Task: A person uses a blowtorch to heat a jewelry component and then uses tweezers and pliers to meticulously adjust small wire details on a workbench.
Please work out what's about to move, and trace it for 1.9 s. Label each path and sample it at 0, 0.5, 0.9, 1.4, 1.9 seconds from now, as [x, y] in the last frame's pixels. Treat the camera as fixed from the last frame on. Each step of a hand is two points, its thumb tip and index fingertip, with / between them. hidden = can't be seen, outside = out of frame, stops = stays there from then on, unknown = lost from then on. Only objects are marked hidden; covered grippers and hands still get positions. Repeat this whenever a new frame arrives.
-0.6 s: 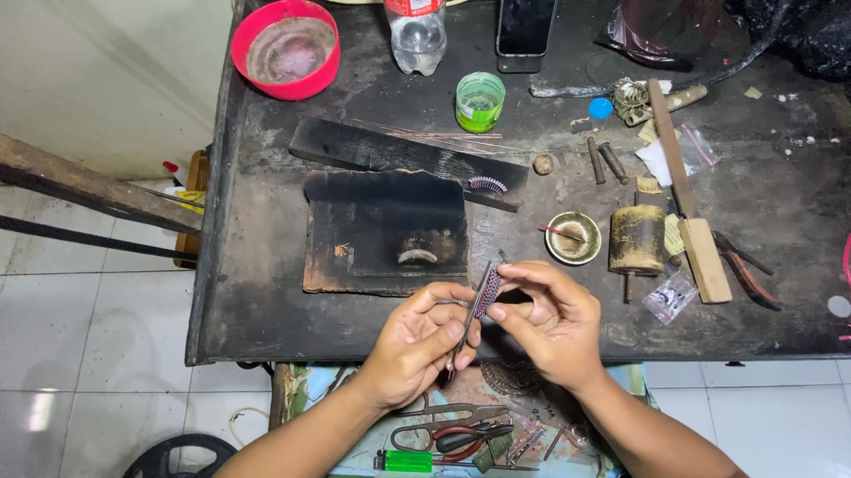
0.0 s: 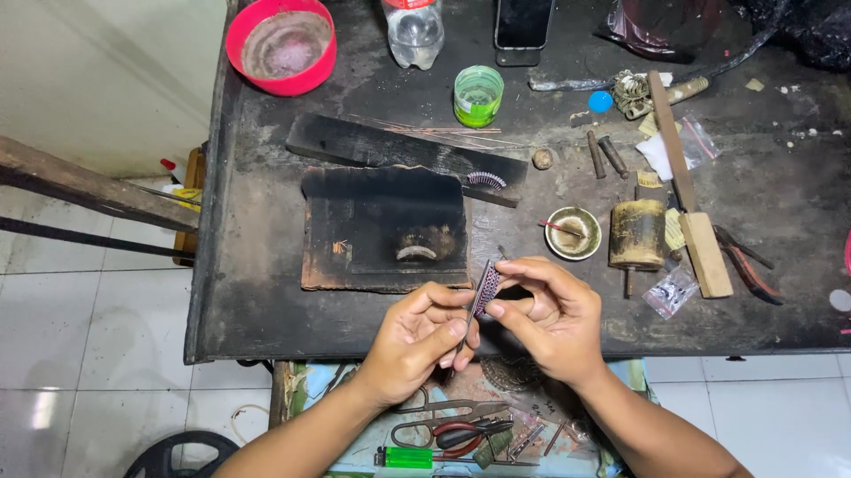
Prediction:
curved coiled-wire jewelry piece: [488, 289] [489, 289] [534, 268] [510, 287] [473, 318]
metal tweezers: [469, 317] [469, 318] [477, 367] [486, 429] [486, 429]
left hand: [460, 330]/[468, 300] [459, 329]/[469, 301] [472, 422]/[504, 404] [475, 355]/[476, 342] [452, 330]/[450, 310]
right hand: [496, 311]/[503, 268] [498, 312]/[506, 267] [531, 287]/[554, 237] [514, 304]/[535, 271] [485, 339]/[503, 307]

